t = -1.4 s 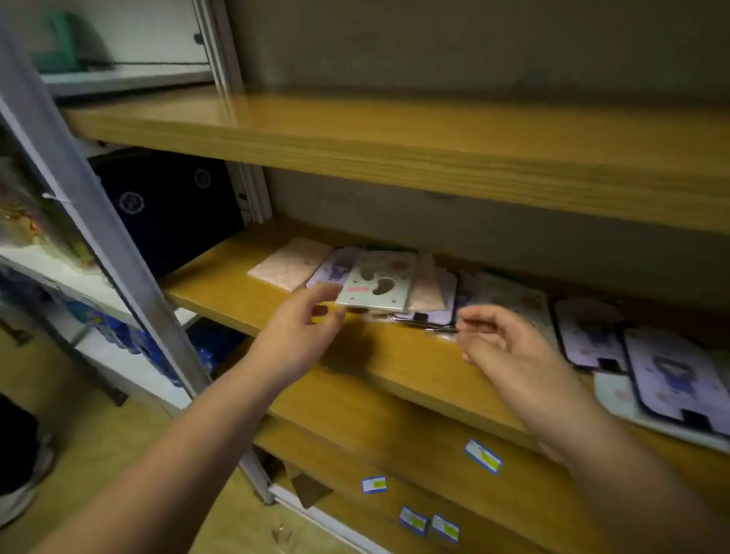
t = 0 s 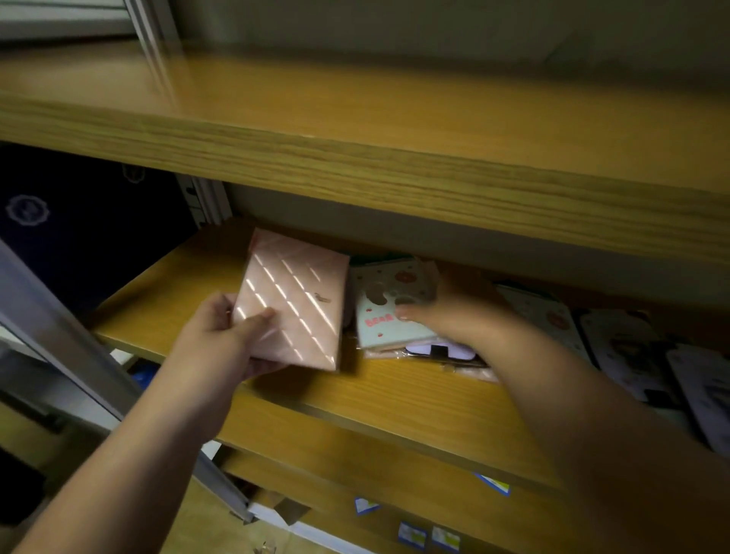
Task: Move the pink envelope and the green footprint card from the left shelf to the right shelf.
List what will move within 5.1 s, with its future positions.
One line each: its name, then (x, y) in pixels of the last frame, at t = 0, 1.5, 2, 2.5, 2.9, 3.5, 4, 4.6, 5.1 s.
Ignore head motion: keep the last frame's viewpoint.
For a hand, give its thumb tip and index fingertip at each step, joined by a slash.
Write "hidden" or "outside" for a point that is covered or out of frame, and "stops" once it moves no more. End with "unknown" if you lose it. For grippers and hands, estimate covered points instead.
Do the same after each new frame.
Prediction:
pink quilted envelope: (293, 299) hidden hidden outside outside outside outside stops
green footprint card: (394, 303) hidden hidden hidden outside outside outside outside outside

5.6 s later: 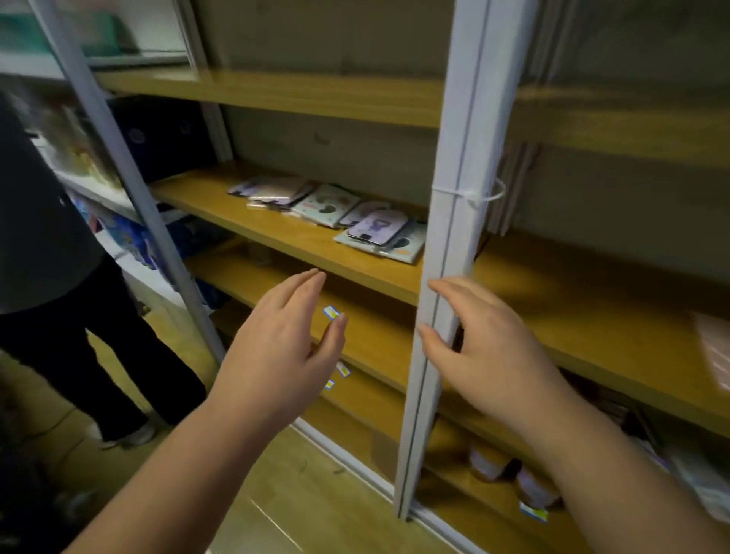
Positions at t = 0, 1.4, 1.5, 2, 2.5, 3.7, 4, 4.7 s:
pink quilted envelope: (277, 188) (277, 188) (277, 188) (273, 183) (259, 182) (271, 201) (276, 225) (436, 347)
green footprint card: (326, 203) (326, 203) (326, 203) (326, 203) (327, 204) (348, 211) (351, 244) (581, 430)
left hand: (347, 315)/(325, 264) (263, 185)/(258, 179) (275, 187)/(268, 184) (268, 186)/(270, 179) (247, 186)/(252, 175) (251, 198)/(262, 189) (250, 223)/(264, 214) (395, 336)/(419, 314)
right hand: (421, 322)/(427, 272) (289, 205)/(303, 192) (289, 202)/(303, 189) (289, 199)/(306, 188) (303, 201)/(346, 213) (332, 206)/(373, 219) (338, 247)/(370, 244) (640, 477)/(629, 454)

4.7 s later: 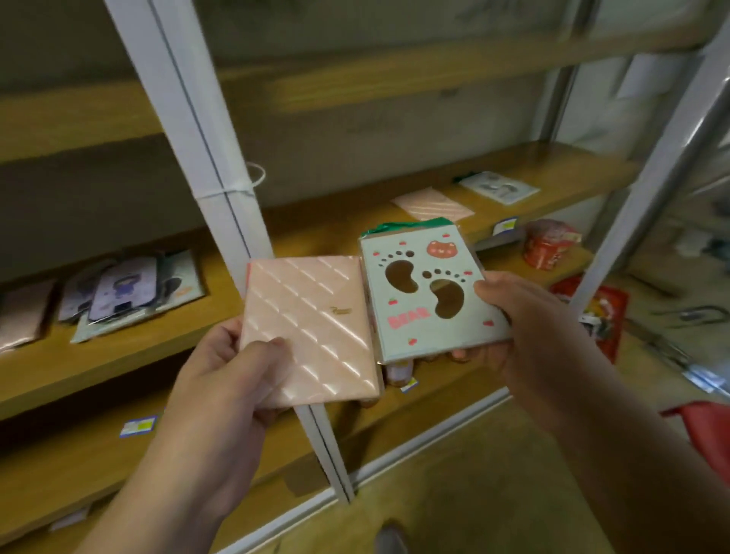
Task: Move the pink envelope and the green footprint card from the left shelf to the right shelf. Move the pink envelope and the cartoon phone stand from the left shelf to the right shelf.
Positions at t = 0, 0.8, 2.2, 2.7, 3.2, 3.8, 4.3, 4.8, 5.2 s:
pink quilted envelope: (310, 329) (425, 209) stops
green footprint card: (431, 290) (509, 195) (497, 179) stops
left hand: (282, 347)/(280, 315) (424, 208)/(405, 193) (479, 198)/(463, 179) (485, 180)/(462, 155) (449, 192)/(415, 164) (231, 361)/(156, 319) outside outside outside
right hand: (471, 283)/(457, 279) (537, 190)/(526, 193) (518, 168)/(515, 168) (515, 156)/(504, 149) (470, 180)/(459, 165) (293, 298)/(267, 269) (89, 386)/(63, 353) outside outside

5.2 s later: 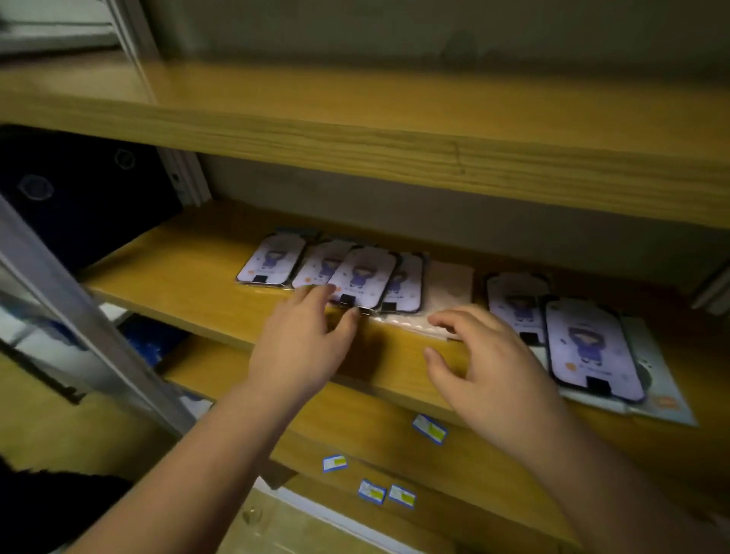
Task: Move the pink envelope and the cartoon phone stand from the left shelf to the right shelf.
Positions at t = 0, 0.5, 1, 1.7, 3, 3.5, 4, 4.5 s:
purple cartoon phone stand: (363, 276) (357, 273) (337, 272) (348, 285) hidden hidden outside outside
pink quilted envelope: (443, 295) (443, 295) (443, 295) (456, 297) hidden hidden outside outside
left hand: (355, 307)/(337, 288) (372, 289)/(338, 242) (332, 265)/(326, 259) (338, 278)/(329, 266) outside outside outside outside
right hand: (427, 347)/(426, 315) (400, 332)/(412, 300) (427, 319)/(464, 326) (464, 296)/(466, 293) unknown

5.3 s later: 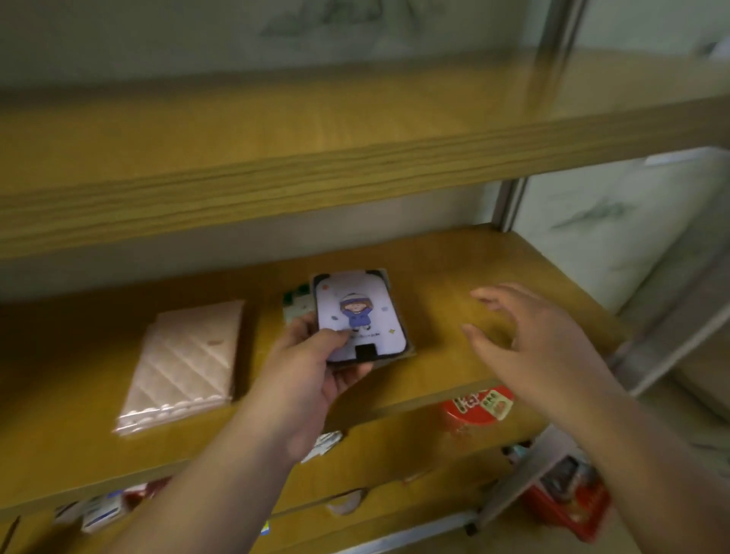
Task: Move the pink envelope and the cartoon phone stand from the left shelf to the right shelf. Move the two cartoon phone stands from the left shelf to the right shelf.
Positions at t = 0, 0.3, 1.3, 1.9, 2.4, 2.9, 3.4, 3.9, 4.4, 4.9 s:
purple cartoon phone stand: (358, 316) (447, 297) (469, 303) stops
left hand: (343, 334)/(340, 316) (454, 302)/(453, 283) (280, 365)/(258, 326) outside unknown
right hand: (462, 324)/(466, 287) (553, 325)/(554, 287) (376, 331)/(368, 300) outside/(5, 477) outside outside outside outside outside outside

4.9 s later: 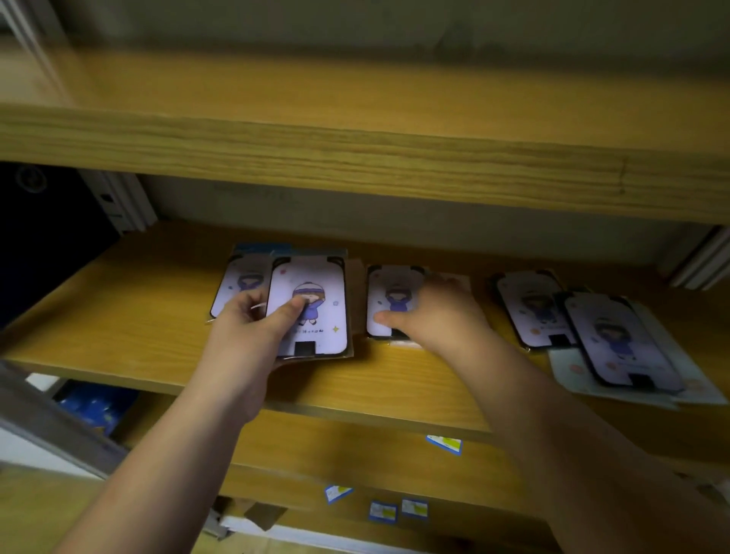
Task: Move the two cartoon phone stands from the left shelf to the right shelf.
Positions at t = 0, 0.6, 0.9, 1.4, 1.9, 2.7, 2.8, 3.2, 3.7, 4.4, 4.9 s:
purple cartoon phone stand: (308, 305) (356, 313) (445, 343) outside outside outside outside outside outside outside hidden
purple cartoon phone stand: (397, 300) (478, 317) (582, 344) outside outside outside outside outside outside outside outside
left hand: (302, 297)/(286, 289) (331, 298)/(328, 303) (422, 328)/(415, 322) outside/(701, 496) outside outside outside outside outside outside outside
right hand: (375, 314)/(416, 296) (497, 317)/(491, 307) (589, 355)/(588, 332) outside outside outside outside outside outside outside outside

